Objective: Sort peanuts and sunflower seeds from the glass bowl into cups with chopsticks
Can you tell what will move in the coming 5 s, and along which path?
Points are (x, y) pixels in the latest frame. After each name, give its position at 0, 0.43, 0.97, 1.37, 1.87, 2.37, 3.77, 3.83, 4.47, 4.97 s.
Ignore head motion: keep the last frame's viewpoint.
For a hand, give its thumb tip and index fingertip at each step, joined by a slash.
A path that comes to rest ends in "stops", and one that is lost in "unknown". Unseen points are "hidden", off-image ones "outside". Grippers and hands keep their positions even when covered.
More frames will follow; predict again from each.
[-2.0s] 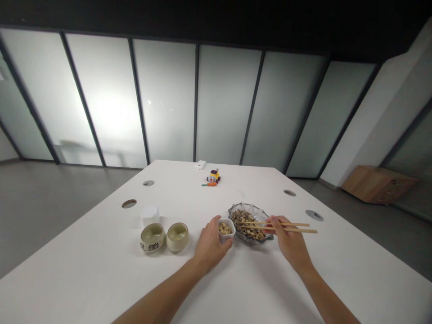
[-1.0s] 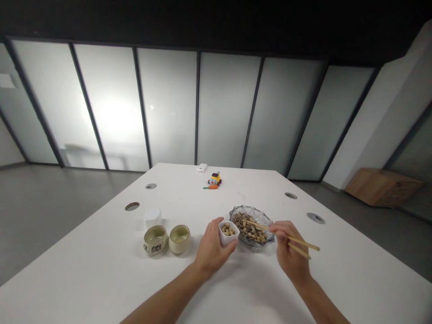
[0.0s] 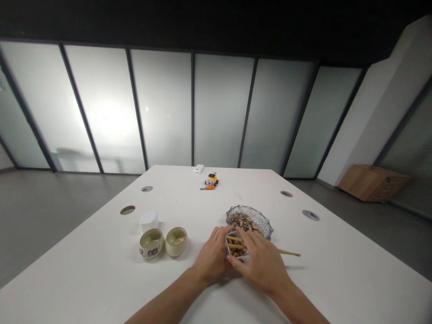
small white square cup of peanuts: (236, 245) (266, 227) (286, 224) stops
pair of wooden chopsticks: (265, 248) (292, 237) (318, 250) (318, 251) (313, 242) (269, 245) (278, 225) (276, 225) (270, 227) (271, 225)
plain green ceramic cup: (176, 242) (176, 242) (176, 242) (176, 242) (176, 242) hidden (211, 240) stops
left hand: (235, 261)/(234, 230) (232, 252)/(228, 223) (229, 251)/(229, 229) (229, 251)/(231, 230) (229, 250)/(233, 231) (195, 234)/(198, 215) (216, 249)/(208, 226) stops
right hand: (233, 253)/(234, 230) (267, 226)/(267, 215) (282, 222)/(290, 220) (282, 224)/(288, 217) (281, 219)/(286, 212) (247, 236)/(249, 242) (270, 214)/(267, 221) (271, 214)/(268, 220) (265, 218)/(264, 225) (268, 218)/(265, 224)

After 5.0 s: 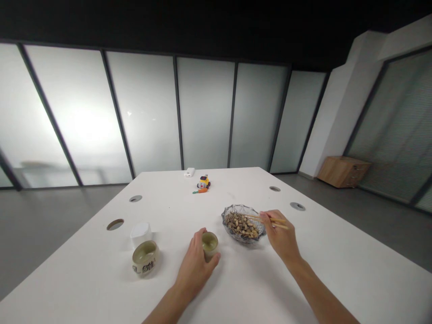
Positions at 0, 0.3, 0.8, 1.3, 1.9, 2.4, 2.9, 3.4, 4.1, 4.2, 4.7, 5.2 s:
pair of wooden chopsticks: (265, 221) (263, 222) (268, 229) (257, 231) (264, 225) (259, 226) (260, 225) (261, 226) (251, 228) (248, 229) (261, 224) (259, 226)
plain green ceramic cup: (209, 244) (210, 244) (210, 244) (210, 244) (202, 237) (202, 237) (203, 237) (203, 238) (206, 239) stops
left hand: (214, 254)/(207, 231) (214, 254)/(207, 231) (215, 254)/(207, 231) (215, 255)/(208, 231) (205, 243)/(198, 226) (205, 244)/(198, 227) (206, 245)/(199, 227) (206, 245)/(199, 227) (209, 247)/(202, 228) stops
right hand: (261, 214)/(260, 220) (259, 215)/(258, 221) (264, 218)/(260, 227) (253, 221)/(249, 230) (261, 216)/(260, 225) (253, 219)/(254, 226) (254, 219)/(253, 225) (253, 218)/(253, 225) (254, 216)/(252, 223) (253, 216)/(248, 224) (258, 217)/(254, 223) (255, 220)/(252, 225)

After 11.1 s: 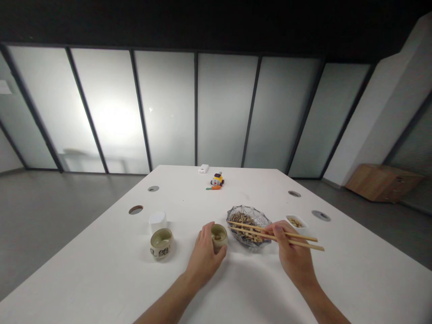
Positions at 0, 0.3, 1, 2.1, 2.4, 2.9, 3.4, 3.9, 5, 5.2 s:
plain green ceramic cup: (219, 237) (218, 236) (210, 233) (213, 234) (216, 234) stops
left hand: (221, 247)/(216, 225) (218, 248)/(214, 221) (216, 240)/(203, 220) (217, 242)/(210, 223) (219, 244)/(213, 224) stops
right hand: (275, 224)/(266, 233) (278, 224)/(269, 228) (268, 223)/(264, 229) (270, 222)/(265, 229) (275, 223)/(267, 230) (267, 225)/(264, 228) (265, 226)/(261, 228) (274, 220)/(267, 225) (263, 226)/(260, 230) (263, 226)/(260, 231)

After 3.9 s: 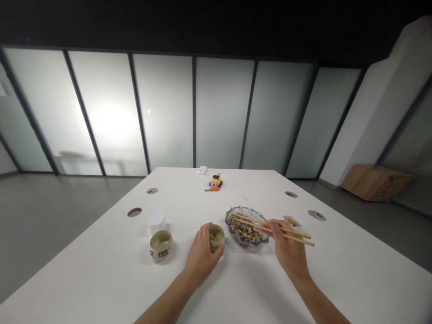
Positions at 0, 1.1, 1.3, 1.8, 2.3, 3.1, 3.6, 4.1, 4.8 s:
right hand: (271, 220)/(265, 225) (261, 226)/(258, 230) (261, 226)/(258, 231) (263, 226)/(259, 230) (266, 223)/(261, 229) (264, 224)/(260, 227) (268, 221)/(264, 227) (269, 222)/(267, 227) (265, 223)/(260, 227)

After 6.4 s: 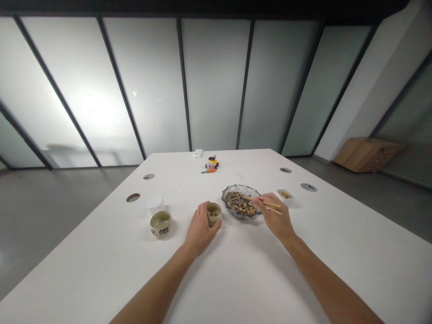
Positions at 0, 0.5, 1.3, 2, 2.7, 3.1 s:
pair of wooden chopsticks: (265, 204) (265, 205) (267, 203) (272, 197) (274, 199) (273, 201)
right hand: (256, 199)/(254, 203) (255, 200)/(255, 204) (257, 199)/(255, 203) (270, 189)/(267, 194) (274, 189)/(268, 200) (264, 194)/(262, 205)

